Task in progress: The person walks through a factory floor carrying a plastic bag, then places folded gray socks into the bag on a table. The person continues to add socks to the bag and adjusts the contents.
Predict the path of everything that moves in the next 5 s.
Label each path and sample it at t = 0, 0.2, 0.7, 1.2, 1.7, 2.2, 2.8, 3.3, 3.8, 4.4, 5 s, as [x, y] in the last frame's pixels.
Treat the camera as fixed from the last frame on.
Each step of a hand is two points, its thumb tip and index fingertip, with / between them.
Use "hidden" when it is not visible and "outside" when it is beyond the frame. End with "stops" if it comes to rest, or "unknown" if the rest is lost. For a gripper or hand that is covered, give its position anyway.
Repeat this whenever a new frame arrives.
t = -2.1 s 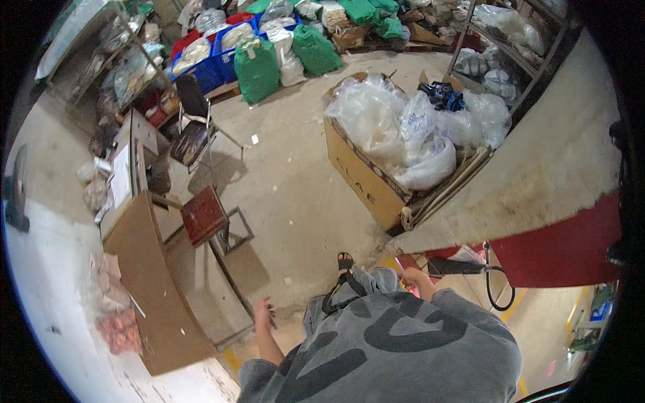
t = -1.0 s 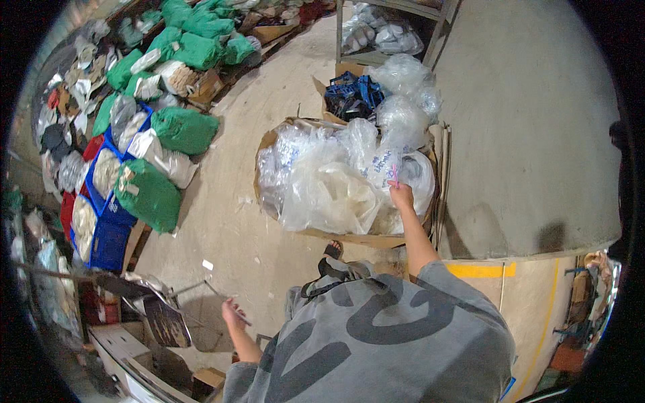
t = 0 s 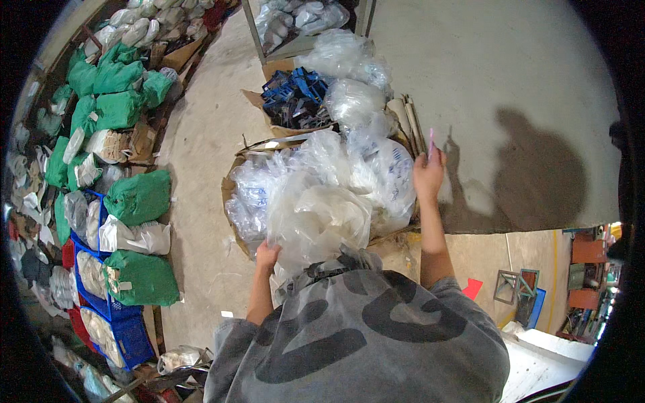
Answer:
clear plastic bag: [324, 156] [324, 156] [312, 129] [399, 112] [364, 204] [371, 277] [384, 318] [468, 307] [496, 292] [521, 250] [519, 186]
pink pen: [431, 144] [360, 157] [344, 138] [442, 174] [479, 188] [495, 285] [424, 322] [472, 311] [507, 299] [506, 296] [551, 237]
light gray smartphone: [274, 312] [272, 315] [266, 323] hidden hidden hidden hidden hidden hidden hidden hidden
left hand: [281, 246]/[274, 238] [273, 266]/[271, 266] [252, 302]/[253, 298] [325, 204]/[304, 170] [265, 228]/[267, 228] [262, 341]/[254, 338] [342, 310]/[340, 306] [475, 348]/[473, 345] [495, 264]/[498, 262] [521, 222]/[518, 222] [514, 185]/[513, 188]
right hand: [420, 155]/[427, 143] [356, 162]/[355, 147] [336, 137]/[329, 132] [445, 151]/[439, 137] [457, 191]/[472, 177] [473, 279]/[497, 263] [419, 335]/[423, 329] [468, 336]/[472, 330] [502, 309]/[502, 310] [505, 295]/[502, 299] [551, 238]/[548, 241]

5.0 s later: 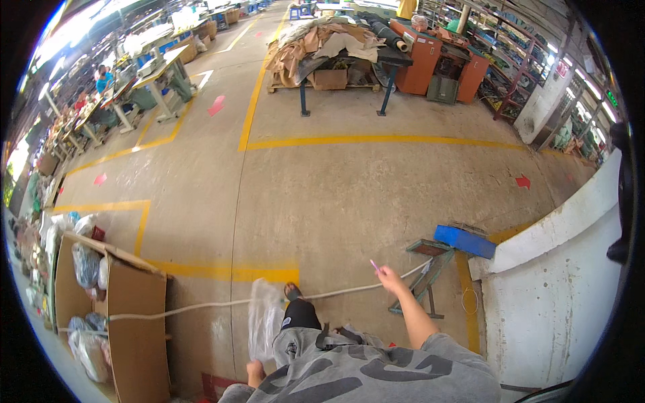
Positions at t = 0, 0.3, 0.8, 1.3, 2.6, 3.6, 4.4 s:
clear plastic bag: [265, 320] [250, 255] [238, 161] [243, 133] [217, 80] [218, 53] [224, 35]
pink pen: [375, 266] [359, 229] [337, 144] [322, 94] [271, 60] [259, 33] [255, 30]
left hand: [255, 355]/[260, 358] [257, 288]/[257, 294] [244, 145]/[242, 149] [241, 147]/[241, 151] [224, 79]/[224, 81] [224, 52]/[224, 53] [227, 34]/[227, 36]
right hand: [376, 273]/[377, 275] [359, 233]/[360, 235] [337, 228]/[336, 234] [322, 94]/[323, 98] [270, 61]/[271, 63] [259, 33]/[259, 35] [255, 30]/[256, 31]

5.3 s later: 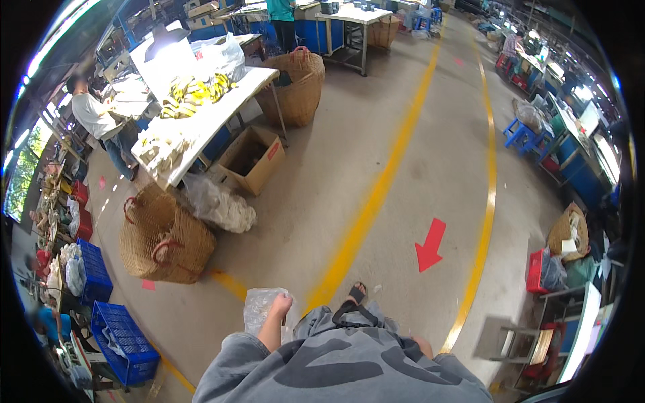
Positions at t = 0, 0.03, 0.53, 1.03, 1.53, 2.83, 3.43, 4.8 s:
clear plastic bag: [264, 310] [266, 304] [277, 236] [283, 128] [324, 64] [378, 24] [378, 1] [365, 7]
pink pen: [403, 295] [403, 286] [398, 170] [374, 91] [355, 45] [373, 2] [401, 9] [376, 3]
light gray smartphone: hidden hidden hidden hidden hidden [371, 20] [400, 14] [377, 16]
left hand: [289, 297]/[285, 298] [291, 292]/[287, 294] [296, 247]/[294, 255] [303, 122]/[300, 127] [337, 63]/[337, 67] [368, 21]/[371, 22] outside [362, 6]/[359, 5]
right hand: [405, 337]/[408, 342] [407, 325]/[411, 330] [396, 179]/[395, 186] [395, 166]/[394, 172] [356, 59]/[355, 61] [372, 15]/[372, 15] [402, 14]/[402, 15] [375, 8]/[374, 8]

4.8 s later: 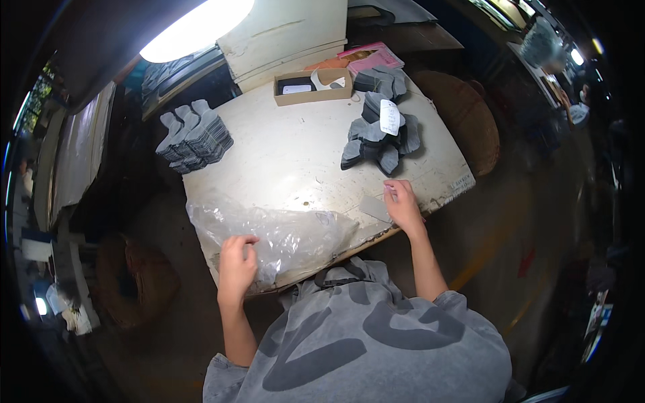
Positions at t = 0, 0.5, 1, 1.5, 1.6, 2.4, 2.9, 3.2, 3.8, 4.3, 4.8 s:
clear plastic bag: [277, 237] [303, 211] [320, 208] [321, 224] [322, 232] [329, 253] [323, 242] [328, 240] [327, 233] [331, 234] [336, 233]
pink pen: [391, 192] [423, 186] stops
left hand: [239, 252]/[236, 231] [315, 254]/[317, 243] [314, 248]/[310, 234] [320, 268]/[309, 254] [334, 265]/[326, 243] [316, 269]/[311, 268] [298, 263]/[284, 248] [320, 254]/[313, 243] [297, 249]/[287, 234] [301, 254]/[294, 247] [326, 251]/[315, 230]
right hand: [388, 191]/[389, 179] [310, 229]/[306, 218] [336, 178]/[331, 173] [352, 196]/[341, 199] [353, 234]/[340, 235] [338, 245]/[335, 242] [346, 207]/[333, 202] [339, 212]/[326, 213] [339, 206]/[333, 206] [351, 206]/[349, 204] [350, 211]/[335, 212]

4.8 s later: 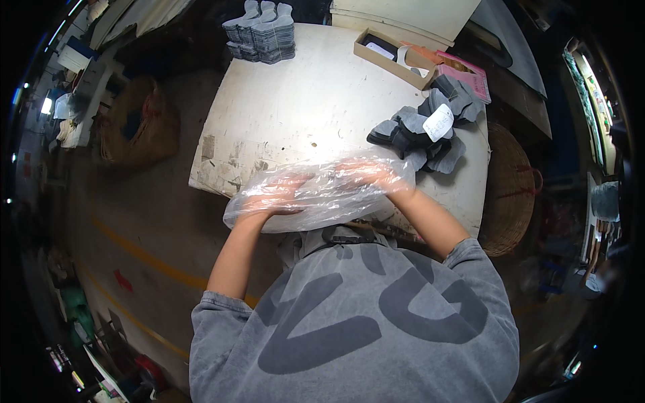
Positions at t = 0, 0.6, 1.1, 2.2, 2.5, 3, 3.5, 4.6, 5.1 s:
clear plastic bag: [319, 191] [327, 192] [310, 180] [413, 231] [488, 272] [529, 231] [550, 199] [555, 191] [545, 191]
left hand: [299, 200]/[304, 176] [308, 212]/[311, 207] [278, 175]/[277, 185] [385, 184]/[414, 204] [509, 212]/[502, 218] [516, 189]/[515, 196] [542, 189]/[537, 174] [537, 173]/[536, 162] [527, 187]/[526, 170]
right hand: [344, 181]/[331, 172] [351, 179]/[347, 174] [332, 167]/[328, 162] [403, 285]/[396, 265] [488, 328]/[482, 320] [550, 239]/[551, 231] [563, 224]/[560, 209] [570, 210]/[565, 199] [560, 204]/[556, 197]

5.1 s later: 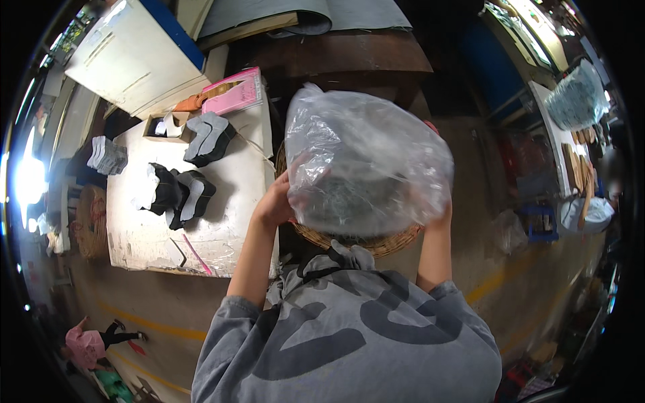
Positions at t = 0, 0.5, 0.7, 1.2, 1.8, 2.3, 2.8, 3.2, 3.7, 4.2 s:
clear plastic bag: [368, 163] [304, 202] [247, 230] [153, 325] [154, 324] [140, 253] [147, 243] [154, 250] [154, 244] [149, 250]
left hand: [302, 183]/[308, 156] [235, 243]/[233, 219] [198, 277]/[194, 261] [149, 355]/[147, 346] [140, 345]/[151, 335] [115, 292]/[112, 286] [141, 253]/[142, 241] [149, 247]/[148, 233] [151, 265]/[154, 241] [129, 264]/[133, 241]
right hand: [429, 163]/[421, 155] [380, 164]/[370, 158] [325, 180]/[305, 181] [167, 297]/[166, 304] [164, 311]/[159, 303] [166, 228]/[159, 212] [160, 261]/[169, 260] [155, 268]/[158, 257] [146, 252]/[149, 248] [171, 259]/[169, 243]

